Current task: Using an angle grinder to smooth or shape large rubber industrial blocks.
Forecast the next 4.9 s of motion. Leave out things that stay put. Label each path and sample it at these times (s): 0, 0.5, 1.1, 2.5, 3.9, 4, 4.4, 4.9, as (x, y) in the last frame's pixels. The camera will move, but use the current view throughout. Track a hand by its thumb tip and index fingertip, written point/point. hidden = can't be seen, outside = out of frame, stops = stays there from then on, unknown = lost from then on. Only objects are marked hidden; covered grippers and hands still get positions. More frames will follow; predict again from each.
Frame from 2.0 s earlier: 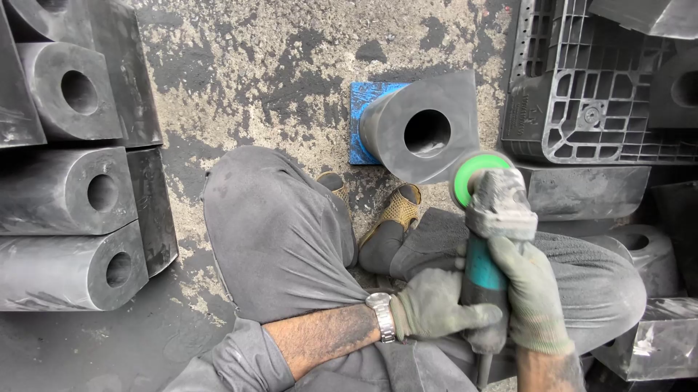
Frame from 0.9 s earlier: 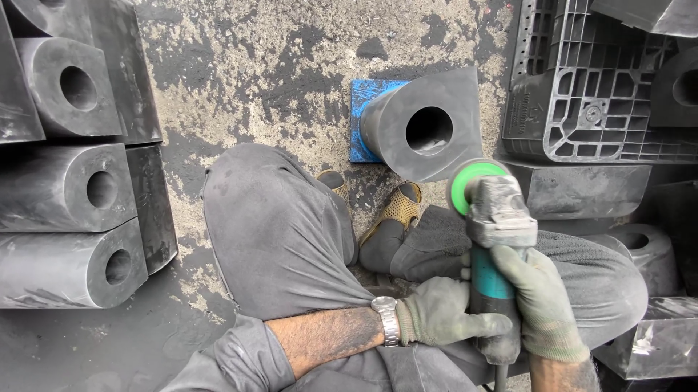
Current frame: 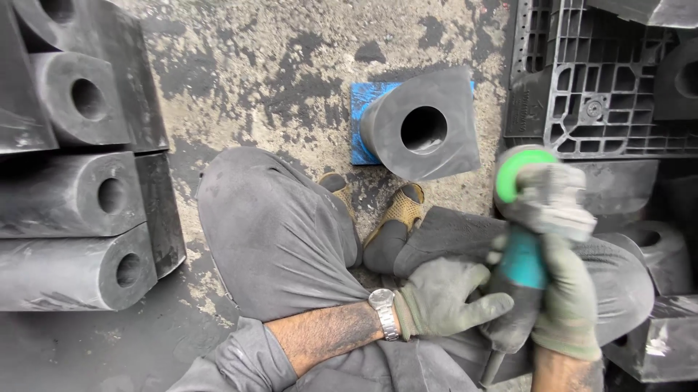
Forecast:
teal angle grinder with green disc: (529, 248) (562, 235) (554, 236) (550, 235) (532, 237) (520, 248) (491, 249) (490, 247)
left hand: (505, 308)/(471, 298) (481, 197)/(487, 131) (476, 192)/(476, 126) (440, 198)/(423, 130) (437, 251)/(416, 187) (441, 261)/(417, 196) (489, 322)/(465, 287) (479, 309)/(473, 279)
right hand: (553, 236)/(515, 224) (616, 239)/(553, 214) (602, 235)/(550, 209) (594, 231)/(549, 207) (568, 232)/(520, 214) (545, 244)/(508, 223) (501, 245)/(480, 225) (481, 251)/(484, 232)

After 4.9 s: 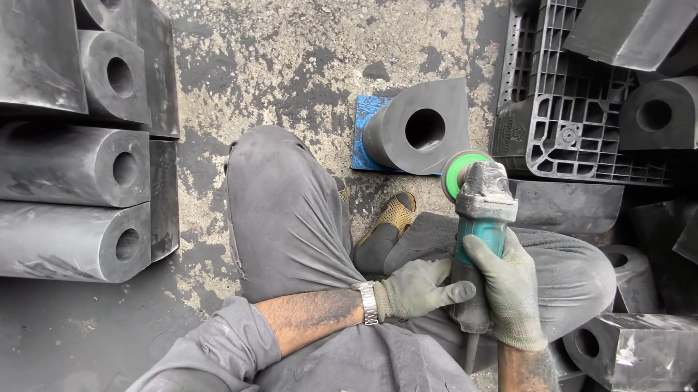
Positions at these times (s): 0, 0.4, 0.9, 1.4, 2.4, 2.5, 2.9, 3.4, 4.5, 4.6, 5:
teal angle grinder with green disc: (480, 237) (484, 235) (481, 236) (460, 238) (450, 253) (465, 241) (461, 245) (468, 238) (465, 237) (449, 249) (451, 253)
left hand: (470, 291)/(463, 273) (470, 289)/(462, 276) (472, 294)/(463, 284) (466, 301)/(458, 284) (459, 318)/(444, 306) (467, 307)/(445, 296) (466, 310)/(445, 300) (469, 305)/(442, 301) (464, 292)/(445, 285) (459, 311)/(434, 308) (460, 313)/(448, 297)
right hand: (472, 239)/(475, 225) (472, 237)/(477, 227) (470, 242)/(474, 229) (449, 250)/(455, 229) (441, 271)/(447, 249) (454, 253)/(457, 235) (452, 260)/(455, 239) (458, 249)/(461, 231) (453, 250)/(457, 228) (440, 266)/(445, 243) (442, 272)/(447, 250)

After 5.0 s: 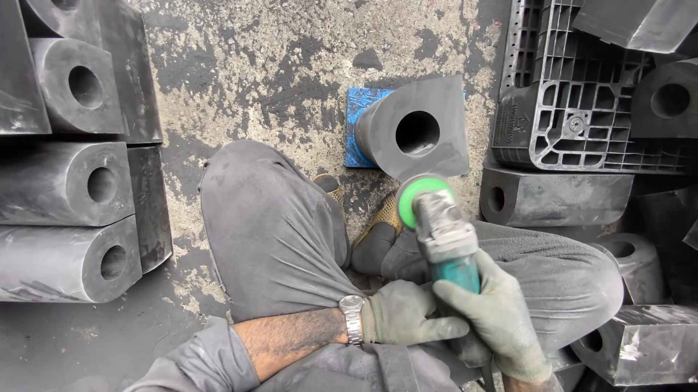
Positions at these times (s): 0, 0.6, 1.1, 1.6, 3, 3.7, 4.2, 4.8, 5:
teal angle grinder with green disc: (450, 262) (473, 252) (484, 244) (475, 240) (466, 246) (465, 255) (505, 245) (598, 253) (605, 252)
left hand: (460, 330)/(447, 304) (468, 320)/(441, 307) (472, 310)/(452, 300) (467, 301)/(447, 296) (460, 304)/(445, 285) (458, 320)/(421, 311) (471, 304)/(449, 292) (451, 184)/(448, 124) (377, 146)/(347, 95)
right hand: (441, 285)/(446, 260) (462, 266)/(464, 240) (476, 254)/(478, 238) (466, 251)/(469, 235) (454, 260)/(458, 242) (454, 270)/(457, 249) (496, 251)/(498, 234) (609, 263)/(591, 223) (623, 265)/(595, 221)

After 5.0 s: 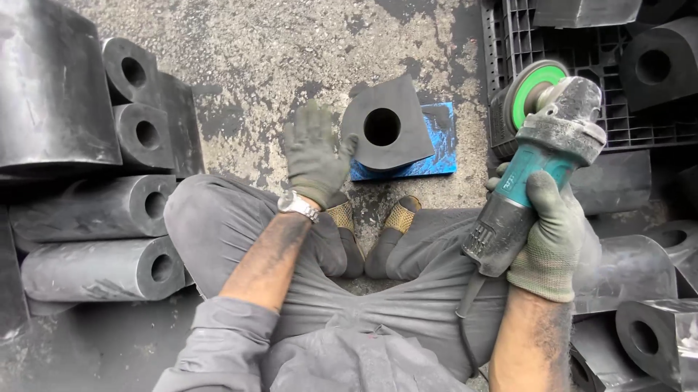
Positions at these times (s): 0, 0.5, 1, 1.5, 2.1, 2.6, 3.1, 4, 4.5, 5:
teal angle grinder with green disc: (534, 174) (536, 172) (508, 166) (444, 159) (332, 154) (320, 157) (352, 152) (507, 139) (543, 142) (532, 145)
black D-shaped rubber block with hole: (386, 127) (388, 125) (386, 137) (376, 142) (371, 127) (371, 127) (371, 127) (373, 136) (370, 140) (335, 139)
left hand: (352, 140)/(323, 105) (422, 166)/(387, 150) (337, 115)/(334, 139) (336, 145)/(311, 142) (317, 172)/(339, 170) (305, 171)/(326, 178) (338, 164)/(353, 179) (449, 157)/(437, 167) (442, 164)/(446, 150) (346, 163)/(344, 154)
right hand: (540, 174)/(528, 155) (538, 173)/(526, 153) (507, 166)/(502, 152) (435, 160)/(435, 155) (310, 154)/(323, 149) (300, 157)/(316, 154) (336, 148)/(345, 147) (519, 127)/(508, 130) (563, 133)/(530, 131) (546, 135)/(520, 130)

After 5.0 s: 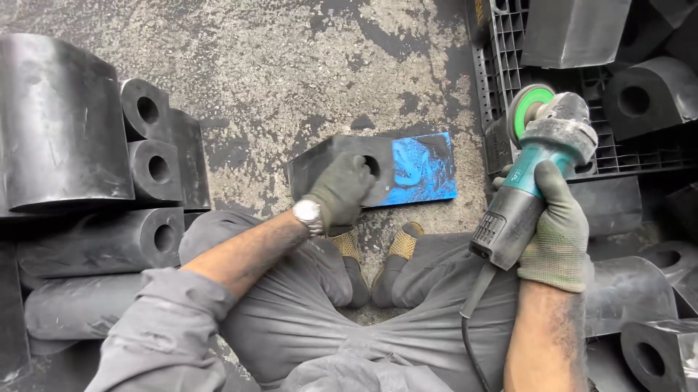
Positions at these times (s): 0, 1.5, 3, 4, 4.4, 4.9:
teal angle grinder with green disc: (536, 174) (530, 177) (515, 187) (479, 213) (432, 265) (424, 264)
black D-shaped rubber block with hole: (344, 172) (392, 152) (404, 158) stops
left hand: (354, 194)/(352, 185) (417, 193)/(389, 186) (457, 183)/(414, 164) (366, 188)/(364, 198) (414, 306)/(425, 292) (415, 291)/(420, 306)
right hand: (548, 164)/(523, 159) (546, 168)/(524, 163) (514, 181)/(507, 174) (479, 211)/(472, 202) (419, 272)/(425, 256) (411, 273)/(419, 253)

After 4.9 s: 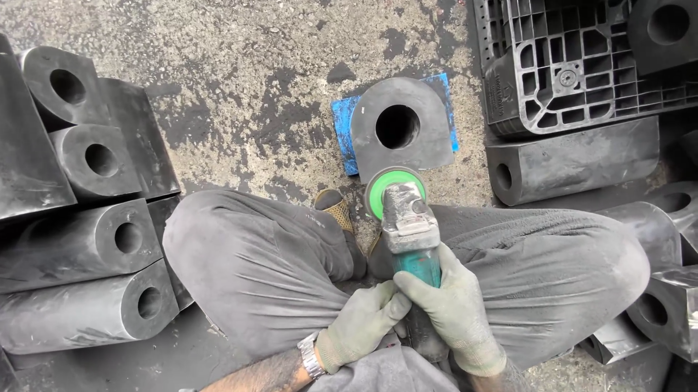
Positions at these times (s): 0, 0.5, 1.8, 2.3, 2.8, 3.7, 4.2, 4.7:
teal angle grinder with green disc: (414, 259) (422, 257) (448, 240) (429, 241) (411, 240) (421, 245) (411, 256) (410, 256)
left hand: (405, 299)/(412, 300) (417, 296)/(416, 305) (436, 280)/(439, 270) (415, 275)/(418, 275) (400, 275)/(404, 282) (421, 279)/(419, 287) (411, 291)/(411, 300) (411, 292)/(410, 299)
right hand: (401, 276)/(409, 246) (410, 271)/(418, 246) (433, 252)/(438, 234) (413, 256)/(419, 234) (395, 255)/(402, 234) (414, 256)/(422, 234) (404, 268)/(412, 244) (402, 268)/(412, 239)

